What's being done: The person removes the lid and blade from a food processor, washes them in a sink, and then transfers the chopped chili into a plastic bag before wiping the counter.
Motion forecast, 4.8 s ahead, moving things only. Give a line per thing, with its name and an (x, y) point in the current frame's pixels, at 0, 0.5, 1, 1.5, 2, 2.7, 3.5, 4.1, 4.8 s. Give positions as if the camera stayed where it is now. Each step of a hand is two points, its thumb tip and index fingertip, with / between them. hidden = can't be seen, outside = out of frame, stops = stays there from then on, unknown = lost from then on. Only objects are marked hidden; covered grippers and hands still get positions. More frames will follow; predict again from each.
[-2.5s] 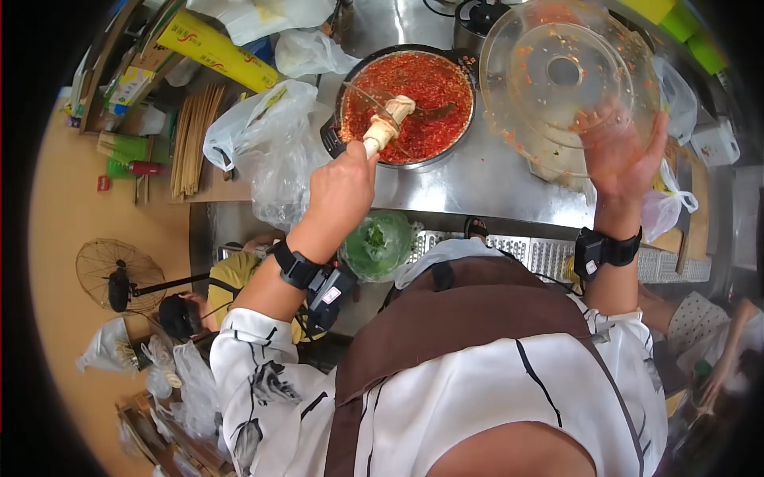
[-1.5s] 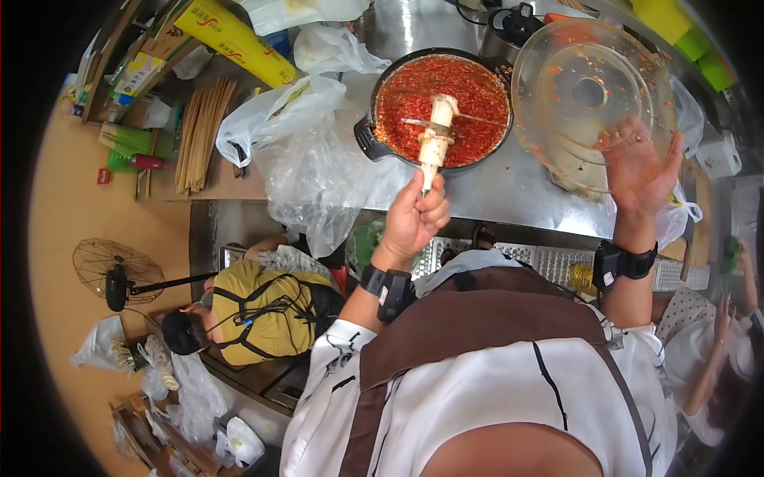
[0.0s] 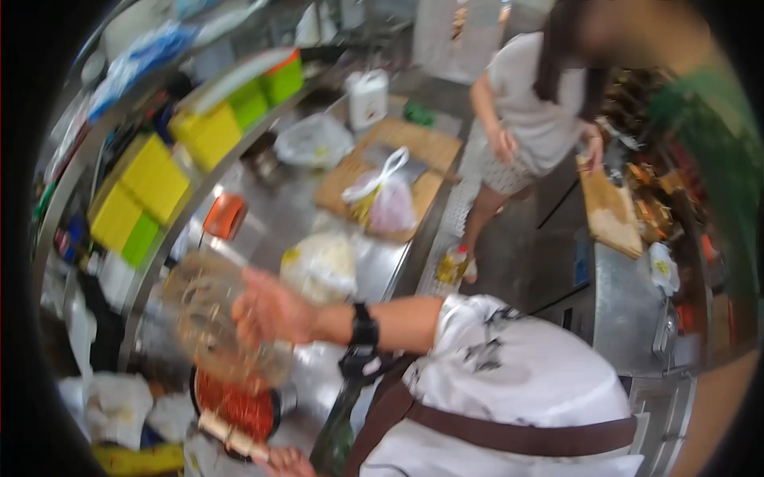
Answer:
clear round food processor lid: (224, 322) (216, 317) (198, 339) (204, 427) outside (645, 463) (624, 452) (624, 452) hidden
chopper blade with cream shaft: (233, 436) (231, 434) (245, 475) outside outside (639, 427) (626, 432) (626, 432) hidden
left hand: (253, 463)/(264, 451) (252, 465)/(259, 451) outside outside outside (642, 430)/(640, 424) (663, 420)/(661, 415) (637, 394)/(634, 387) (530, 400)/(515, 383)
right hand: (253, 265)/(242, 317) (248, 253)/(234, 304) (209, 271)/(188, 310) (179, 366)/(171, 400) outside (661, 466)/(650, 466) (652, 463)/(644, 468) (639, 432)/(641, 426) (590, 399)/(576, 386)

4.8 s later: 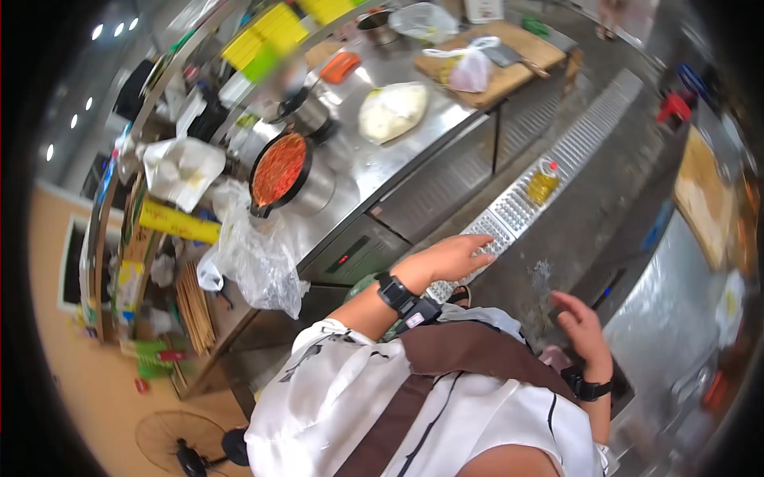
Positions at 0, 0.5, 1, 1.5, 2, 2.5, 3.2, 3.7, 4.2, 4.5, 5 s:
crumpled clear plastic bag: (260, 260) (260, 260) (260, 260) (260, 260) (260, 260) (258, 253) (303, 332) (335, 299) (376, 308) (378, 309) (373, 303)
left hand: (492, 257)/(493, 237) (402, 211)/(396, 204) (391, 200)/(382, 202) (363, 175)/(360, 178) (301, 222)/(295, 228) (267, 248)/(237, 248) (303, 344)/(299, 346) (351, 301)/(349, 298) (384, 349)/(387, 346) (384, 373)/(386, 371) (304, 353)/(304, 347)
right hand: (559, 318)/(556, 296) (496, 174)/(496, 173) (399, 107)/(390, 85) (392, 50)/(397, 48) (331, 73)/(341, 79) (274, 126)/(282, 131) (262, 177)/(271, 182) (343, 304)/(342, 300) (379, 301)/(377, 300) (386, 308)/(375, 302) (336, 298)/(347, 299)

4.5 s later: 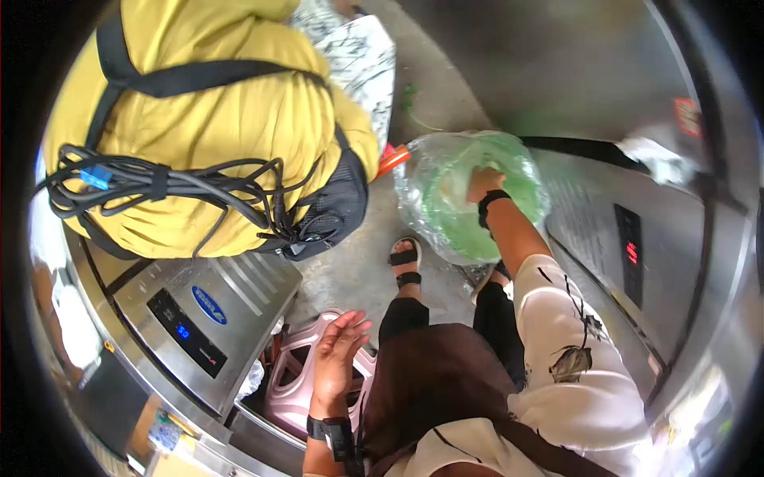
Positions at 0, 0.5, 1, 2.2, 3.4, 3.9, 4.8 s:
crumpled clear plastic bag: (466, 179) (492, 203) (492, 203) hidden hidden hidden hidden
left hand: (350, 330)/(355, 316) outside/(530, 460) unknown
right hand: (468, 201)/(479, 171) (610, 396)/(587, 375) unknown

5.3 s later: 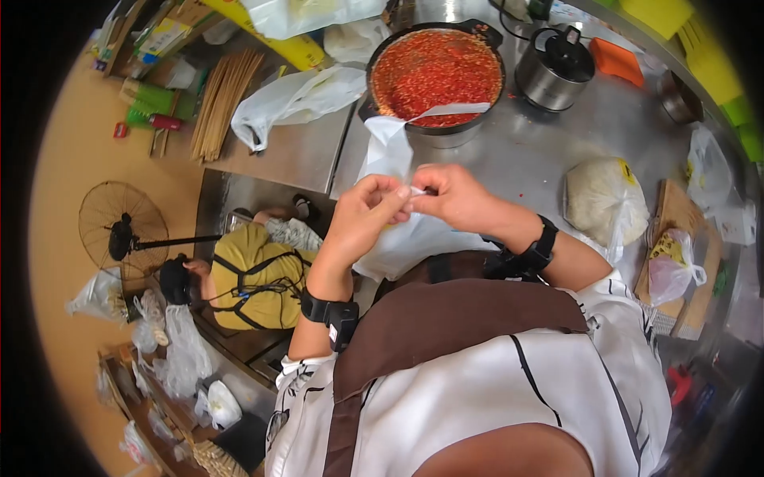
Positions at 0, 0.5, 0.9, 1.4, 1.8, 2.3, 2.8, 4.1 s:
white plastic bag with yellow label: (394, 197) (407, 192) (413, 197) (418, 170) (448, 161) (403, 122) (403, 1) (413, 50)
left hand: (402, 187)/(404, 190) (399, 198)/(404, 200) (394, 206)/(398, 204) (304, 201)/(313, 185) (410, 186)/(391, 136) (286, 102)/(286, 89) (351, 48)/(352, 28) (363, 139)/(366, 134)
right hand: (407, 203)/(411, 202) (412, 209)/(418, 207) (411, 207)/(416, 204) (530, 115)/(519, 113) (476, 74)/(460, 82) (524, 94)/(522, 81) outside (515, 68)/(512, 59)

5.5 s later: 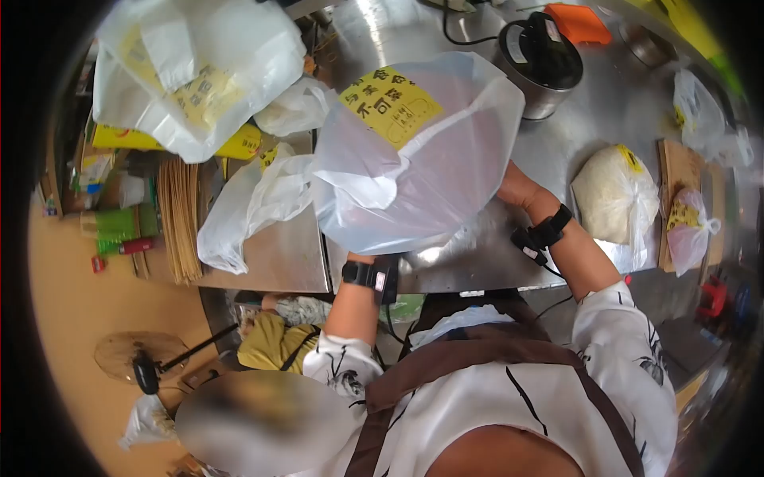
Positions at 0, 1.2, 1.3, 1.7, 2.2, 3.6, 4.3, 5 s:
steel food processor bowl with black rim: (424, 161) (429, 220) (429, 220) (429, 220) (429, 220) (429, 220) (429, 220) (428, 213)
left hand: (379, 209)/(387, 199) (310, 177)/(327, 187) (299, 208)/(303, 190) (382, 283)/(310, 244) (403, 250)/(386, 203) (393, 241)/(326, 189) (394, 255)/(370, 204) (346, 220)/(364, 188)
right hand: (468, 180)/(462, 152) (556, 222)/(517, 262) (580, 217)/(538, 232) (469, 308)/(485, 223) (448, 281)/(450, 217) (454, 261)/(452, 194) (468, 249)/(454, 194) (478, 171)/(454, 145)

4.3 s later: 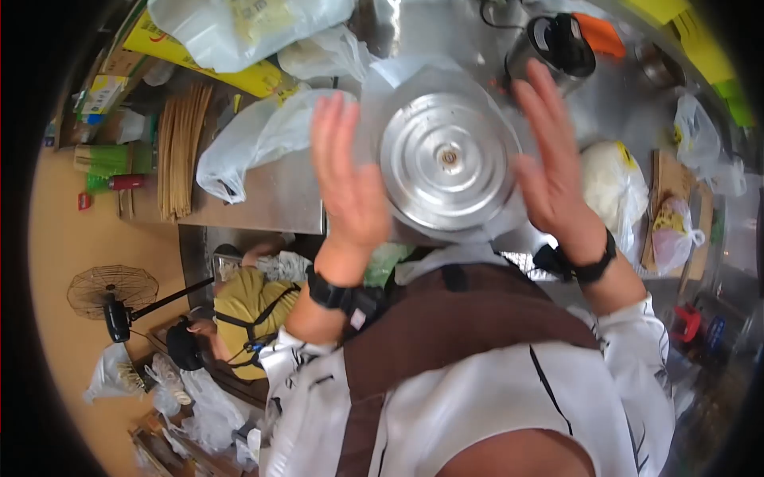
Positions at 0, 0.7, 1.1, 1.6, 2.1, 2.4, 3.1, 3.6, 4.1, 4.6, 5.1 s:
steel food processor bowl with black rim: (448, 160) (447, 151) (451, 150) (459, 131) (466, 126) (475, 121) (464, 111) (430, 137) (355, 179) (338, 175) (347, 182)
white plastic bag with yellow label: (432, 113) (432, 113) (432, 113) (432, 113) (432, 113) (432, 113) (432, 113) (432, 113) (432, 113) (432, 113) (429, 133)
left hand: (417, 172)/(399, 127) (371, 142)/(388, 122) (382, 140)/(397, 119) (377, 107)/(398, 89) (357, 116)/(398, 98) (338, 113)/(387, 90) (299, 124)/(349, 68) (282, 187)/(326, 161) (300, 205)/(303, 204) (220, 202)/(246, 183) (383, 187)/(299, 152)
right hand: (490, 170)/(486, 118) (501, 114)/(480, 95) (502, 109)/(484, 95) (528, 79)/(497, 61) (533, 82)/(498, 70) (567, 48)/(504, 50) (539, 57)/(515, 8) (376, 257)/(373, 148) (317, 280)/(284, 246) (292, 275)/(273, 261) (431, 202)/(408, 195)

